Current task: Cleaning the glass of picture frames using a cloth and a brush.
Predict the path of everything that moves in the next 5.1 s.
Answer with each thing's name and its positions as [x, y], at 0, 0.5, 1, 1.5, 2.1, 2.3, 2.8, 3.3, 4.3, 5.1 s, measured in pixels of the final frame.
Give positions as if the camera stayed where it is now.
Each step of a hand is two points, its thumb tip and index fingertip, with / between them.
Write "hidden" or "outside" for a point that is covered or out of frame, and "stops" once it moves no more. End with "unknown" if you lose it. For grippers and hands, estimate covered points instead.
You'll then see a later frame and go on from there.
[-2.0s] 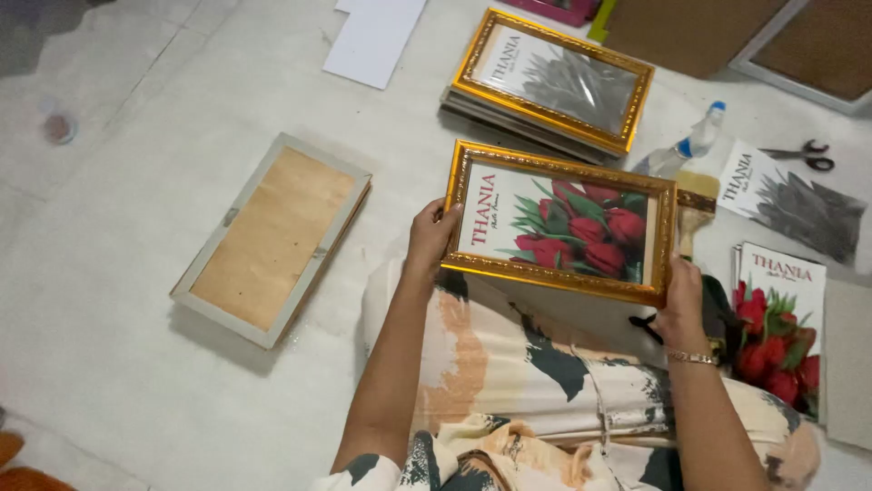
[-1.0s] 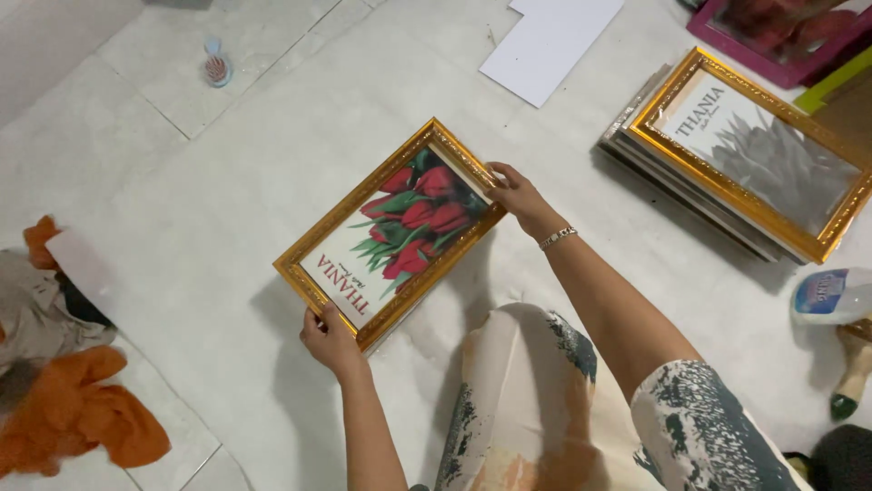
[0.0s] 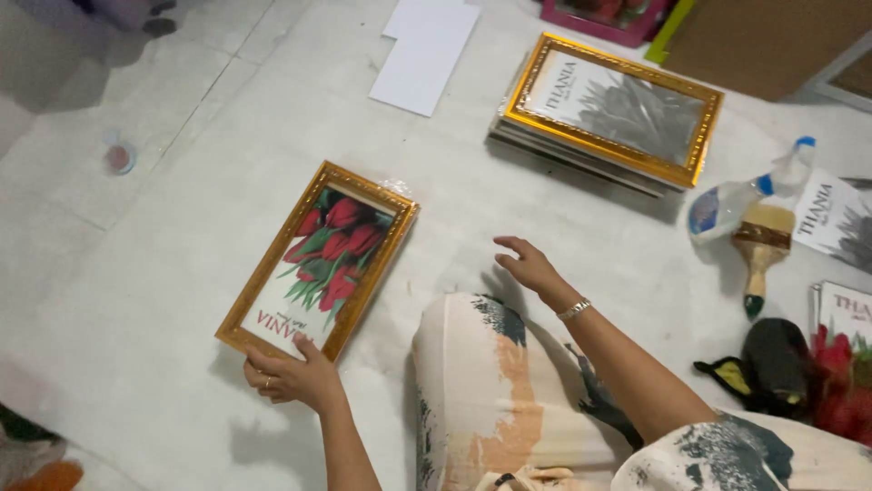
gold frame with red tulip picture: [319, 267] [303, 297] stops
gold frame with gray tulip picture: [614, 108] [614, 108] [620, 112] [623, 122] [625, 286] [629, 304] [619, 308] [634, 314] stops
wide wooden-handled brush: [762, 247] [762, 247] [762, 247] [762, 247] [762, 247] [762, 247] [762, 247] [762, 247] [762, 247] [754, 270]
black cloth with yellow patch: [770, 368] [770, 368] [770, 368] [770, 368] [770, 368] [770, 368] [770, 368] [770, 368] outside outside
left hand: [298, 340]/[250, 347] [537, 210]/[525, 177] [535, 126]/[512, 111] [514, 117]/[506, 115] [504, 259]/[504, 263] [514, 273]/[516, 276] [523, 285]/[521, 283] [540, 300]/[528, 285] [546, 297]/[537, 273] [554, 291]/[535, 272]
right hand: [500, 258]/[496, 242] [694, 207]/[698, 197] [703, 178]/[709, 176] [733, 177]/[736, 181] [750, 370]/[752, 370] [740, 394]/[744, 396] [709, 391]/[710, 391] [705, 398]/[718, 400] outside [754, 337]/[766, 319]

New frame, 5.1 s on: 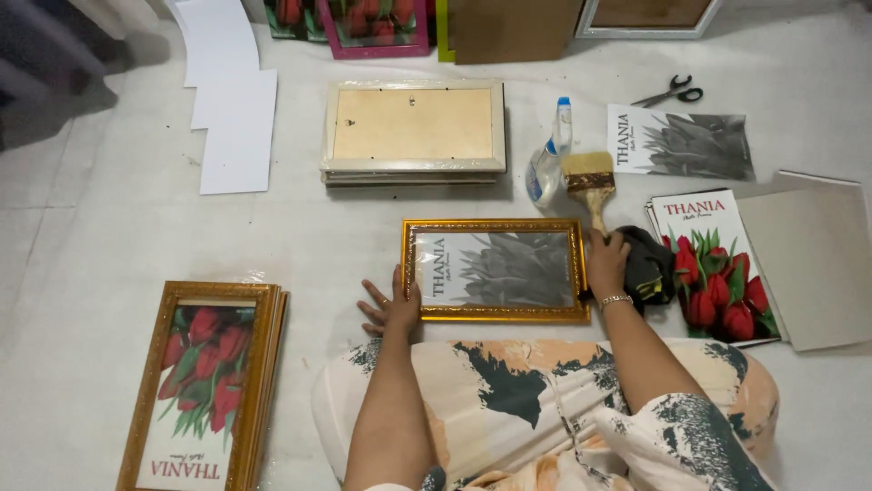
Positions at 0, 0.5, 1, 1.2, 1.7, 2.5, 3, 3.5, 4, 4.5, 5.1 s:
wide wooden-handled brush: [591, 188] [604, 247] [585, 283] [586, 284] [557, 302] [557, 290] [579, 233] [595, 224] [534, 241] [422, 246] [555, 241]
left hand: [414, 281]/[397, 270] [418, 283]/[397, 271] [409, 280]/[385, 276] [399, 293]/[385, 284] [362, 290]/[378, 286] [359, 282]/[378, 281] [360, 282]/[377, 280] [363, 282]/[380, 280] stops
right hand: [589, 249]/[591, 231] [625, 227]/[643, 216] [578, 314]/[580, 295] [598, 314]/[589, 288] [558, 315]/[562, 302] [564, 291]/[575, 281] [583, 234]/[596, 225] [594, 225]/[609, 219] [543, 236]/[551, 231] [432, 253]/[416, 243] [564, 258]/[557, 239]

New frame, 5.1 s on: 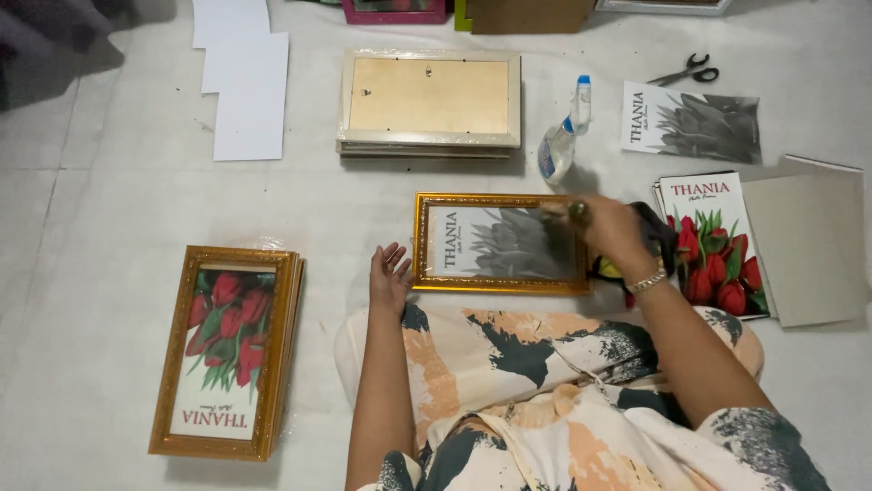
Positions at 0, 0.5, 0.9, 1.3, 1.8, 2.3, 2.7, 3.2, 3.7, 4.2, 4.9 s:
wide wooden-handled brush: [563, 211] [441, 177] [511, 204] [616, 209] [420, 234] [526, 245] [583, 254] [421, 247] [559, 257] [533, 237] [474, 208]
left hand: [378, 245]/[395, 243] [374, 249]/[391, 247] [377, 247]/[393, 245] [379, 246]/[396, 245] [377, 247]/[393, 245] [377, 249]/[393, 246] [377, 247]/[393, 244] [363, 251]/[377, 247] stops
right hand: [576, 226]/[570, 207] [438, 182]/[452, 174] [520, 194]/[530, 197] [602, 202]/[622, 210] [417, 231]/[424, 222] [538, 240]/[545, 233] [574, 253]/[582, 243] [422, 246]/[425, 238] [567, 257]/[568, 248] [527, 239]/[532, 225] [479, 203]/[483, 197]

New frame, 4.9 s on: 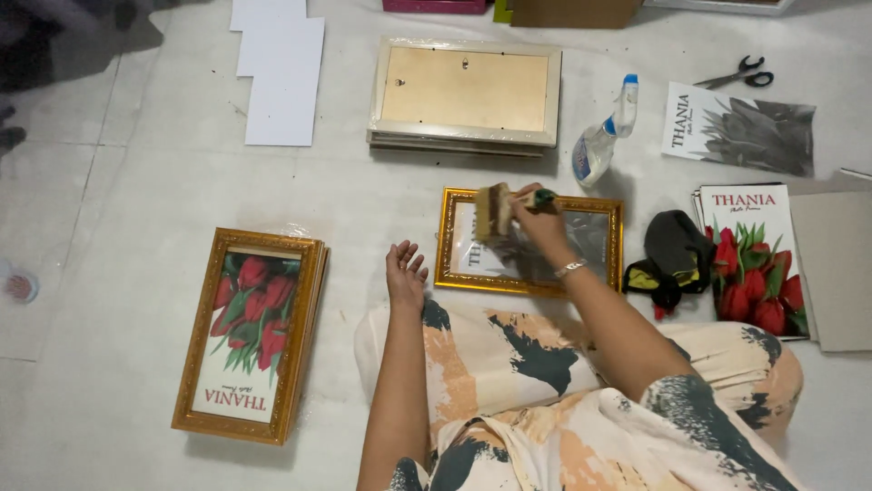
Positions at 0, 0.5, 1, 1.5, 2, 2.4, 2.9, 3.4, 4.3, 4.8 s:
wide wooden-handled brush: [504, 209] [635, 197] [448, 201] [472, 255] [492, 201] [537, 183] [551, 238] [584, 268] [658, 191] [539, 210]
right hand: [509, 203]/[514, 198] [625, 199]/[637, 195] [445, 216]/[446, 196] [469, 244]/[473, 238] [494, 193]/[500, 186] [538, 173]/[549, 171] [559, 230]/[558, 224] [575, 256]/[607, 258] [652, 187]/[668, 182] [551, 219]/[549, 193]

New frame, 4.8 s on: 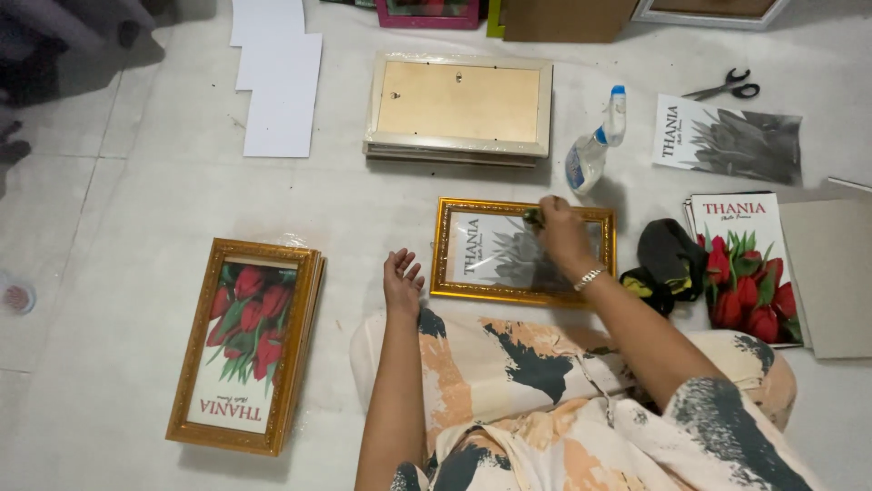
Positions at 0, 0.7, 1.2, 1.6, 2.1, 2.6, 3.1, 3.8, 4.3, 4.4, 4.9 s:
wide wooden-handled brush: [534, 220] [506, 235] [579, 258] [445, 261] [592, 270] [650, 155] [636, 162] [645, 171] stops
clear spray bottle with blue nozzle: [593, 146] [593, 146] [593, 146] [593, 146] [593, 146] [593, 146] [593, 146] [620, 208] [687, 278] [665, 280] [588, 262]
right hand: [545, 228]/[544, 203] [518, 231]/[525, 230] [575, 257]/[584, 244] [454, 258]/[463, 253] [604, 268]/[607, 260] [647, 211]/[634, 186] [631, 198]/[628, 174] [624, 180]/[631, 160] [602, 256]/[623, 252] [591, 259]/[608, 253] [545, 230]/[553, 220]

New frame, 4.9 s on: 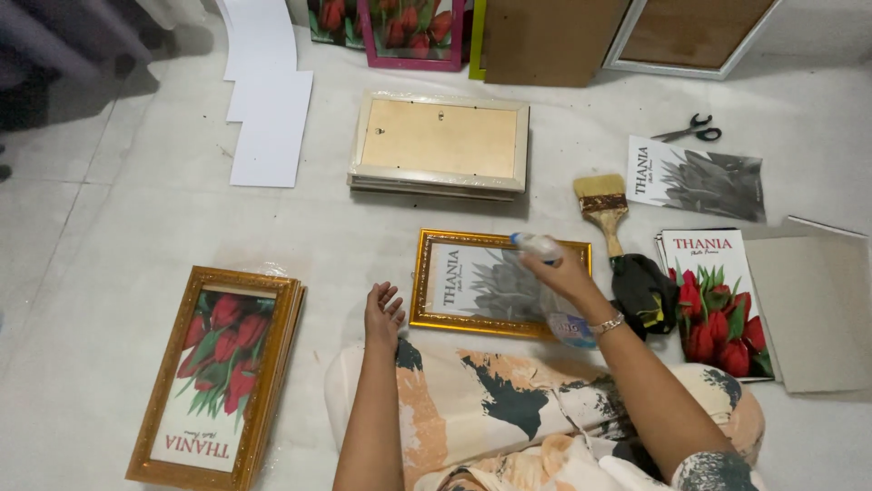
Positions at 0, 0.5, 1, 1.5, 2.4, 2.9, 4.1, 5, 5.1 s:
clear spray bottle with blue nozzle: [559, 293] [571, 179] [565, 184] stops
black cloth with yellow patch: [643, 292] [643, 292] [633, 290] [650, 290] [463, 316] [519, 296] [433, 272] [538, 259] [501, 254]
left hand: [375, 282]/[388, 282] [376, 280]/[390, 280] [381, 279]/[393, 281] [381, 285]/[392, 286] [408, 307]/[397, 297] [401, 286]/[371, 282] [406, 279]/[369, 282] stops
right hand: [516, 262]/[524, 252] [568, 168]/[590, 150] [626, 273]/[646, 249] [662, 276]/[661, 258] [468, 332]/[451, 319] [520, 319]/[510, 297] [428, 300]/[411, 275] [519, 279]/[534, 252] [484, 275]/[495, 245]

